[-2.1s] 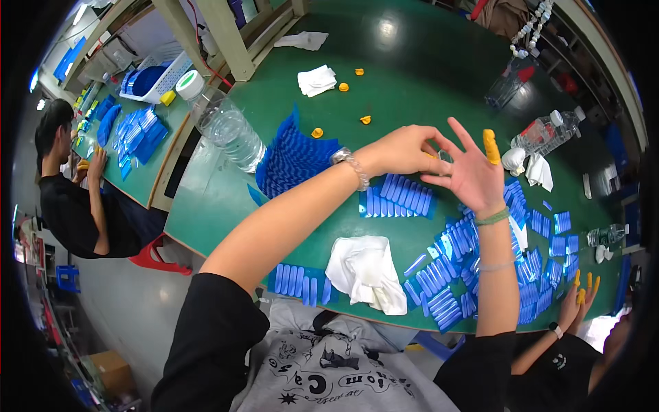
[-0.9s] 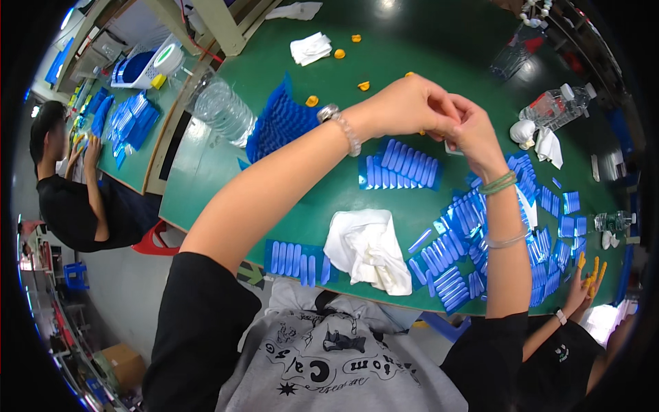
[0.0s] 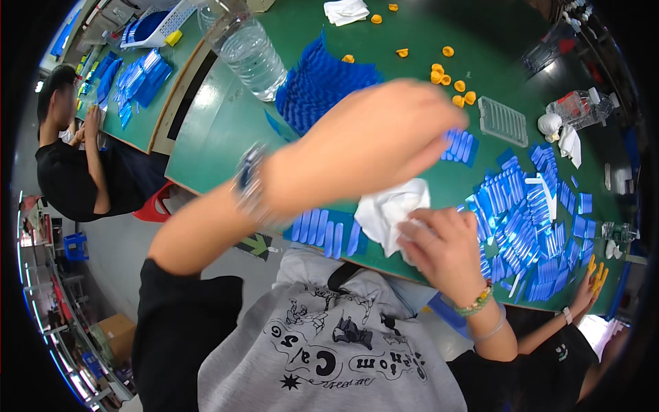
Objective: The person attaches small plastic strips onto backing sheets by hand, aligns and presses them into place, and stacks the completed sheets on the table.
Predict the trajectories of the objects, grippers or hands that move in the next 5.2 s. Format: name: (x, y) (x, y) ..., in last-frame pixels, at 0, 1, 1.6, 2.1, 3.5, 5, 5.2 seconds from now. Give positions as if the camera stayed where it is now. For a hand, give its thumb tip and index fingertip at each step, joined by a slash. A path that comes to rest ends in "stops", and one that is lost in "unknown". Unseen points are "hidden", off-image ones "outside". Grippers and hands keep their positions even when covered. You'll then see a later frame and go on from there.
white cloth: (392, 213) (426, 196) stops
blue backing sheet with strips: (325, 233) (363, 260) (395, 260) (425, 238) (448, 232) (401, 227) (362, 212)
blue plastic strip: (338, 240) (369, 266) (415, 269) (438, 261) (441, 244) (404, 212) (370, 209)
blue plastic strip: hidden (383, 256) (407, 235) hidden hidden hidden hidden
blue plastic strip: hidden (394, 254) (414, 239) hidden hidden hidden hidden
left hand: (432, 148)/(450, 127) (341, 280)/(345, 254) (379, 274)/(400, 216) (401, 256)/(415, 214) (431, 241)/(430, 196) (390, 243)/(376, 172) (366, 214)/(342, 147)
right hand: (410, 250)/(409, 228) (375, 281)/(411, 244) (412, 284)/(423, 270) (436, 275)/(454, 251) (437, 246)/(473, 196) (397, 247)/(428, 196) (377, 257)/(410, 203)

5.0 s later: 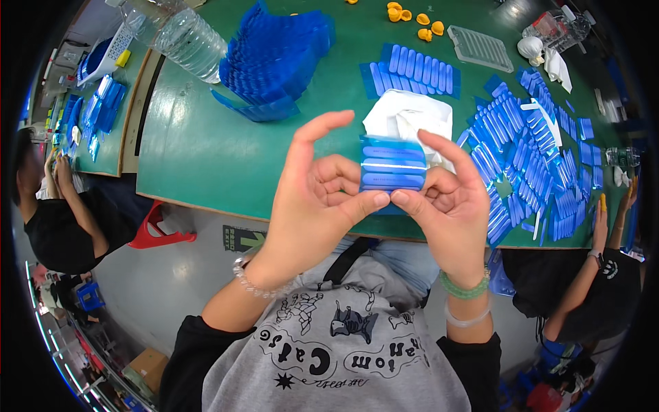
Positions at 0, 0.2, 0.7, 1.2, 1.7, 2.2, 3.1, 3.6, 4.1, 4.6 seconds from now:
blue backing sheet with strips: (392, 170) (341, 166) (331, 176) (349, 178) (359, 158) (374, 179) (396, 170) (414, 181) (417, 185) (417, 187)
blue plastic strip: (392, 152) (350, 161) (333, 187) (348, 188) hidden hidden hidden hidden hidden hidden
blue plastic strip: hidden hidden (407, 189) (416, 194) (373, 163) (402, 179) (422, 194) (411, 203) stops
blue plastic strip: hidden hidden (399, 197) (398, 188) (422, 188) hidden hidden hidden hidden hidden
left hand: (385, 198)/(348, 117) (347, 168)/(303, 99) (331, 188)/(313, 140) (354, 191)/(359, 176) (356, 165)/(363, 160) (368, 196)/(369, 149) (378, 215)/(387, 165) (398, 225)/(405, 167) (398, 216)/(405, 171) (397, 213)/(403, 168)
right hand: (395, 202)/(420, 133) (374, 221)/(399, 148) (421, 211)/(431, 187) (425, 211)/(426, 192) (427, 211)/(437, 196) (425, 196)/(431, 172) (443, 205)/(466, 127) (434, 206)/(462, 120) (432, 204)/(463, 117) (429, 205)/(462, 113)

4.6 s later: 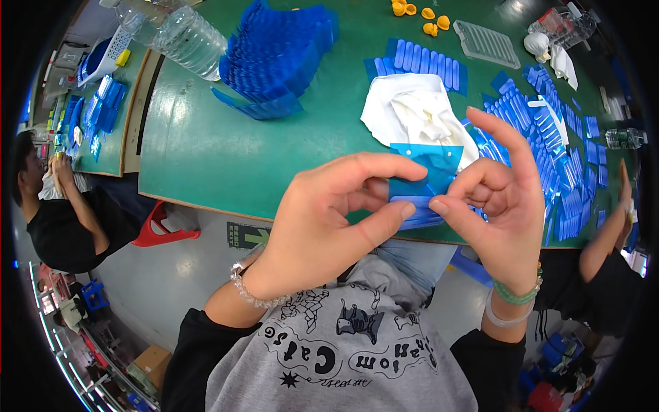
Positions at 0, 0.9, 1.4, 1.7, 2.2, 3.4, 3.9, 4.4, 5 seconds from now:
blue backing sheet with strips: (423, 187) (414, 176) (413, 182) (328, 169) (358, 176) (384, 154) (428, 206) (433, 210) (412, 187)
blue plastic strip: (416, 201) (414, 185) (361, 187) (334, 188) (362, 178) hidden hidden hidden hidden
blue plastic strip: hidden hidden hidden (422, 180) (418, 188) (449, 249) (433, 208) (433, 213) (421, 179)
blue plastic strip: hidden hidden hidden hidden hidden (407, 193) (390, 224) (393, 211) (349, 153)
left hand: (403, 215)/(409, 168) (400, 202)/(398, 156) (390, 202)/(359, 117) (326, 192)/(277, 115) (355, 184)/(365, 169) (386, 179)/(376, 179) (415, 244)/(394, 222) (425, 237)/(380, 188) (403, 172)/(332, 132)
right hand: (436, 207)/(469, 112) (456, 191)/(493, 113) (409, 198)/(428, 137) (432, 202)/(442, 175) (432, 204)/(436, 193) (465, 246)/(437, 210) (458, 226)/(472, 150) (455, 228)/(473, 149) (491, 194)/(511, 136)

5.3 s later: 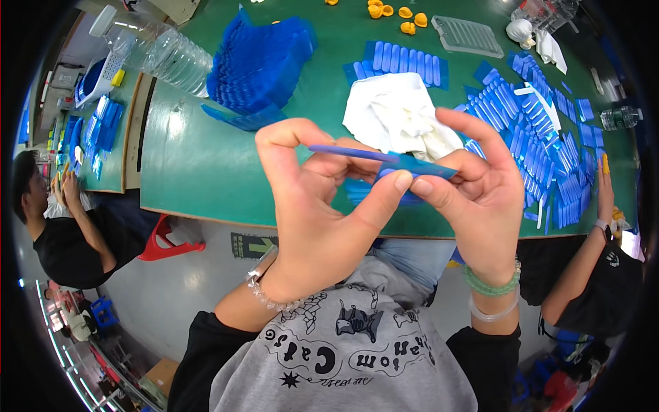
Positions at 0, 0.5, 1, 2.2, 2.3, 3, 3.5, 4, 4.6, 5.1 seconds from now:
blue backing sheet with strips: (407, 175) (415, 157) (404, 161) (409, 171) (410, 170) (399, 155) (408, 176) (410, 203) (343, 189) (343, 189)
blue plastic strip: (352, 152) (409, 165) (428, 156) (411, 160) (412, 159) (399, 153) (410, 174) (432, 178) hidden hidden
left hand: (396, 175)/(324, 135) (384, 173)/(383, 150) (388, 178)/(381, 128) (387, 188)/(390, 142) (387, 186)/(391, 143) (390, 172)/(368, 114) (399, 190)/(361, 113) (389, 217)/(359, 135) (330, 186)/(356, 153) (381, 94)/(395, 41)
right hand: (415, 186)/(436, 113) (449, 172)/(456, 125) (455, 172)/(460, 164) (427, 177)/(440, 175) (426, 175)/(439, 174) (415, 168)/(422, 113) (415, 187)/(429, 139) (422, 204)/(450, 154) (441, 83)/(442, 60) (417, 105)/(403, 63)

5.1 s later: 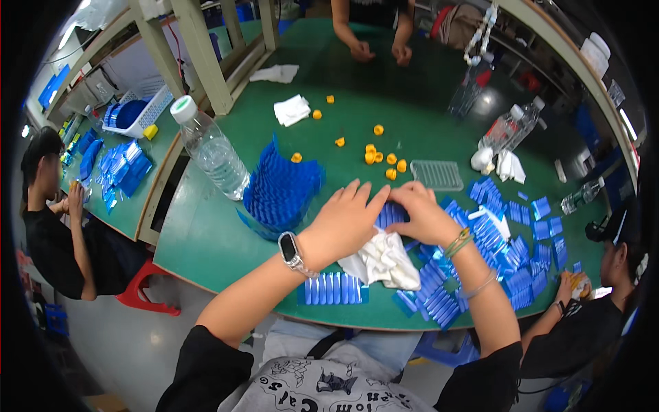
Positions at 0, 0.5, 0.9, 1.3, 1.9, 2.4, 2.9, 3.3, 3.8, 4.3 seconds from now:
white cloth: (384, 260) (384, 260) (378, 255) (378, 243) (357, 271) stops
tall stack of blue sheets: (281, 188) (281, 188) (281, 188) (281, 188) (281, 188) (277, 188) (299, 160) (334, 131) (352, 135) (361, 136)
left hand: (367, 225)/(383, 188) (240, 255)/(237, 237) (250, 256)/(249, 250) (344, 274)/(343, 247) (258, 261)/(253, 242) (246, 260)/(240, 240) (250, 256)/(244, 236) (256, 250)/(251, 229) (265, 248)/(261, 226) (263, 258)/(258, 236)
right hand: (393, 232)/(387, 200) (351, 204)/(347, 183) (388, 256)/(392, 236) (399, 227)/(401, 226) (286, 233)/(283, 156) (281, 214)/(268, 142) (300, 178)/(296, 117) (330, 141)/(339, 89) (346, 144)/(360, 93) (358, 146)/(383, 82)

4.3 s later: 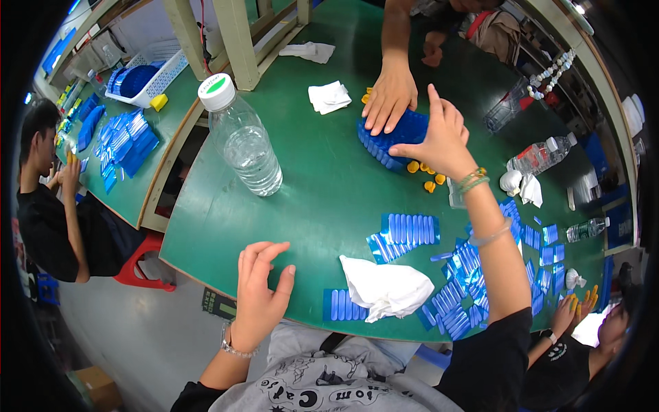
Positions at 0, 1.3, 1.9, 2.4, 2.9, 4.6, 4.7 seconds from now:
tall stack of blue sheets: (394, 137) (403, 29) stops
thin stack of blue sheets: hidden (359, 156) (371, 160) (383, 170) (490, 229) (368, 181) (368, 181)
left hand: (288, 269)/(285, 246) (334, 151)/(330, 120) (350, 125)/(345, 115) (348, 158)/(363, 140) (472, 204)/(470, 198) (298, 277)/(301, 264) (309, 275)/(313, 263)
right hand: (396, 151)/(433, 87) (384, 185)/(380, 175) (394, 171)/(393, 162) (407, 169)/(404, 161) (497, 242)/(496, 232) (441, 321)/(441, 318) (444, 321)/(445, 317)

